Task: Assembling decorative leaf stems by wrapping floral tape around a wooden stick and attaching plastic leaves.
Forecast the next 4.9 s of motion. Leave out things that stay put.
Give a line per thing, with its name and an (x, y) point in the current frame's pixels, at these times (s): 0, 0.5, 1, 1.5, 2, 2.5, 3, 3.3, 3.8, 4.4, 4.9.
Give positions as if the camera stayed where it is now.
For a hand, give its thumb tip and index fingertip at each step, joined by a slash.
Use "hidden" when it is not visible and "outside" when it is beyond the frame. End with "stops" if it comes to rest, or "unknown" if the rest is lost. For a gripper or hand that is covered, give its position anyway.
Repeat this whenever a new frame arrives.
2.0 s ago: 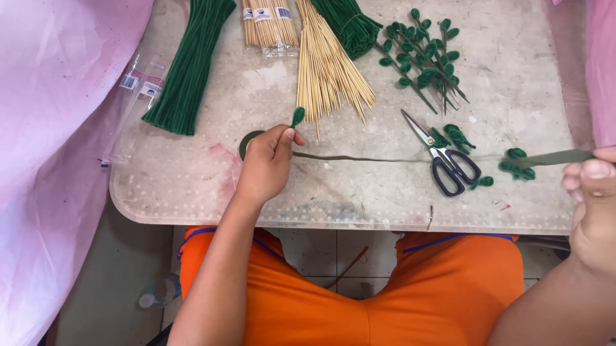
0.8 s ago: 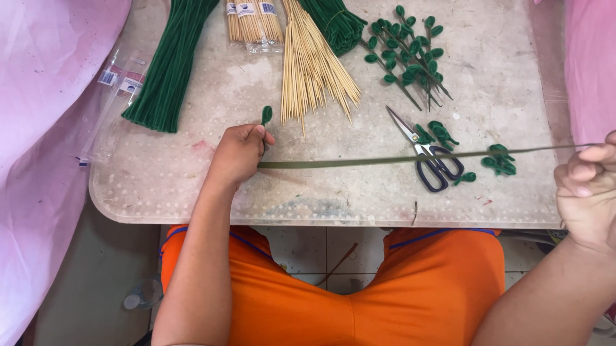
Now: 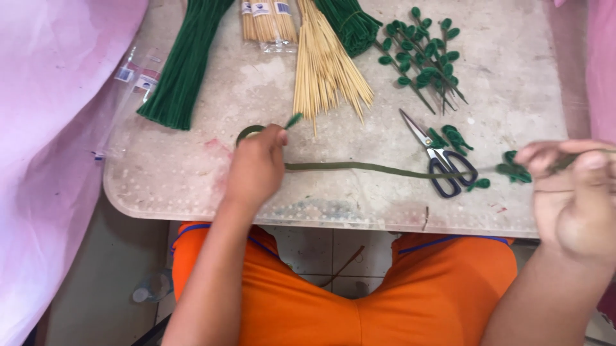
wooden stick with green leaf tip: (269, 140) (307, 179) (312, 186) (320, 187) (319, 185) (311, 184) (309, 183) (316, 185) (317, 183) (307, 180) (315, 183)
left hand: (279, 135)/(283, 148) (330, 170)/(333, 173) (345, 175)/(352, 158) (343, 174)/(356, 179) (340, 174)/(343, 186) (338, 172)/(338, 181) (340, 174)/(341, 174) (347, 171)/(345, 172) (346, 170)/(356, 159) (339, 164)/(343, 161) (344, 170)/(350, 166)
right hand: (591, 159)/(566, 151) (364, 180)/(371, 148) (356, 173)/(353, 173) (360, 176)/(354, 162) (353, 173)/(350, 170) (352, 169)/(351, 171) (352, 169)/(349, 171) (356, 165)/(356, 164) (361, 164)/(359, 164) (365, 167)/(362, 166) (358, 168)/(355, 161)

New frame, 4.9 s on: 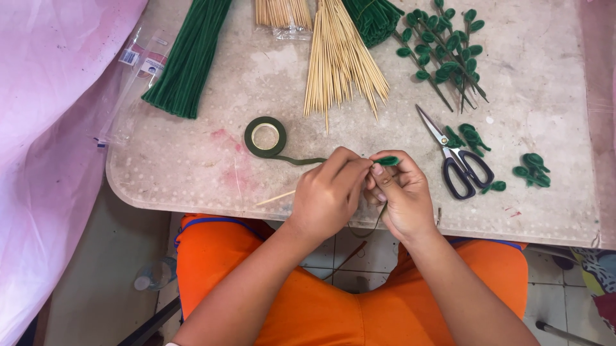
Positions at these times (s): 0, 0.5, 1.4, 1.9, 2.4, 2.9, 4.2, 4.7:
wooden stick with green leaf tip: (329, 180) (348, 192) (355, 201) (356, 200) (355, 201) (348, 186) (348, 194) (352, 190)
left hand: (362, 168)/(368, 164) (375, 184)/(380, 179) (378, 194)/(389, 198) (377, 189)/(385, 200) (379, 188)/(385, 207) (371, 170)/(380, 186) (373, 181)/(382, 194) (376, 180)/(387, 172)
right hand: (374, 166)/(371, 158) (381, 182)/(383, 174) (386, 192)/(384, 186) (385, 191)/(384, 185) (384, 193)/(383, 187) (380, 178)/(376, 179) (382, 177)/(382, 185) (387, 174)/(387, 179)

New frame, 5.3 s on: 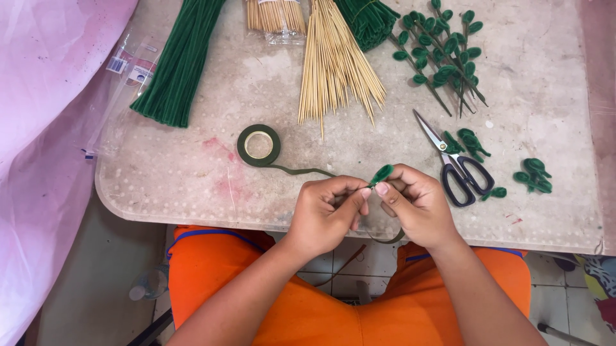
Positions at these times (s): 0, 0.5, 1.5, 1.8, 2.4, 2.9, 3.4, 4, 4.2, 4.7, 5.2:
wooden stick with green leaf tip: (346, 207) (347, 217) (338, 195) (346, 203) (351, 203) (345, 197) (353, 200) (355, 199) (357, 204) (359, 199) (357, 209)
left hand: (362, 191)/(372, 195) (370, 195)/(377, 200) (361, 180)/(369, 185) (366, 185)/(376, 204) (375, 184)/(385, 192) (372, 179)/(370, 173) (372, 181)/(377, 188) (374, 184)/(385, 191) (374, 179)/(388, 189) (377, 184)/(385, 184) (375, 188)/(382, 189)
right hand: (379, 186)/(370, 188) (377, 188)/(366, 186) (376, 175)/(371, 180) (381, 179)/(377, 182) (387, 181)/(384, 181) (384, 176)/(377, 176) (380, 180)/(370, 170) (382, 175)/(382, 179) (387, 177)/(374, 168) (379, 175)/(383, 179) (382, 181)/(371, 179)

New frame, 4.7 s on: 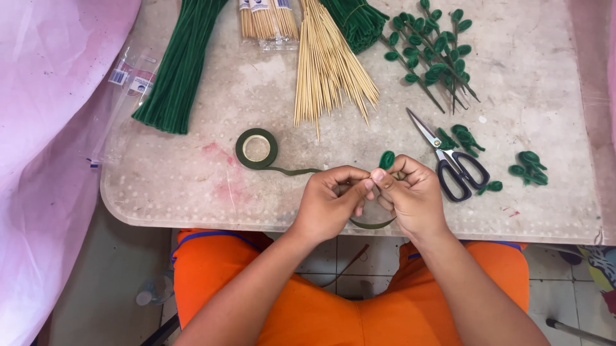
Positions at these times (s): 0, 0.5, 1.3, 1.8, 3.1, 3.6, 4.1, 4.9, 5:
wooden stick with green leaf tip: (354, 197) (352, 206) (352, 197) (357, 196) (364, 194) (359, 190) (364, 196) (365, 185) (367, 188)
right hand: (373, 173)/(377, 177) (375, 178)/(366, 177) (376, 173)/(364, 168) (383, 171)/(378, 168) (382, 168)/(372, 166) (387, 166)/(377, 165) (383, 170)/(381, 172) (382, 165)/(376, 163) (382, 164)/(383, 162)

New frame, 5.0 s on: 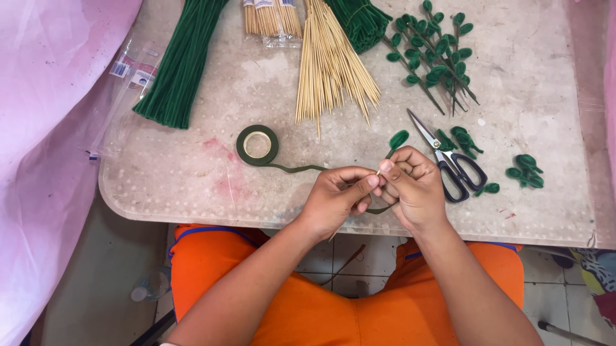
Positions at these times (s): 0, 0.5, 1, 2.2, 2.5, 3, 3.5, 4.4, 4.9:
wooden stick with green leaf tip: (368, 186) (373, 187) (368, 183) (355, 178) (352, 178) (354, 184) (356, 185) (336, 175) (335, 180)
small fuzzy green leaf: (443, 138) (443, 138) (443, 138) (443, 138) (443, 138) (443, 138) (443, 138) (446, 138) (417, 150)
left hand: (376, 177)/(383, 180) (377, 178)/(382, 190) (371, 172)/(380, 180) (364, 168)/(363, 172) (356, 167)/(361, 173) (354, 166)/(367, 186) (361, 170)/(376, 191) (341, 160)/(356, 178) (341, 163)/(356, 182)
right hand: (383, 163)/(383, 161) (380, 167)/(382, 169) (386, 165)/(370, 163) (388, 163)/(381, 161) (380, 165)/(371, 166) (375, 167)/(370, 167) (379, 170)/(374, 171) (450, 139)/(456, 134) (410, 159)/(423, 148)

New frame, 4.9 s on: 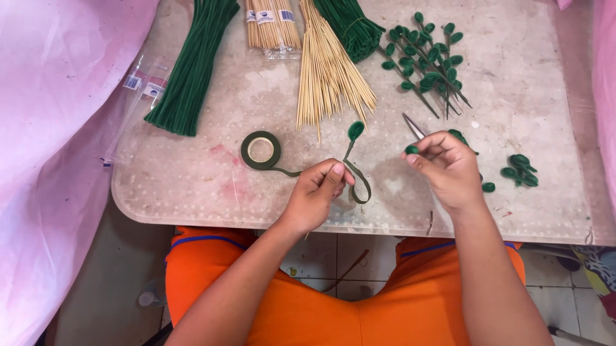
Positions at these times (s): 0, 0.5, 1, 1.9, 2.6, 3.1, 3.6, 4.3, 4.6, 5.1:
wooden stick with green leaf tip: (335, 180) (342, 181) (351, 169) (348, 168) (344, 168) (342, 170) (348, 187) (344, 171) (333, 160) (346, 185)
small fuzzy green leaf: (413, 151) (391, 156) (368, 150) (364, 148) (359, 148) (358, 149) (363, 162) (360, 153) (359, 149) (365, 164)
left hand: (340, 164)/(355, 181) (346, 168)/(358, 189) (352, 158)/(360, 180) (348, 162)/(355, 168) (344, 162)/(342, 174) (346, 158)/(344, 178) (353, 173)/(350, 202) (349, 162)/(355, 163) (344, 151)/(348, 151) (352, 172)/(355, 187)
right hand: (406, 159)/(418, 149) (392, 158)/(391, 154) (369, 154)/(370, 151) (363, 149)/(363, 152) (343, 171)/(348, 165) (355, 162)/(353, 164) (356, 170)/(351, 168) (359, 158)/(353, 155) (355, 153)/(351, 147) (355, 172)/(347, 169)

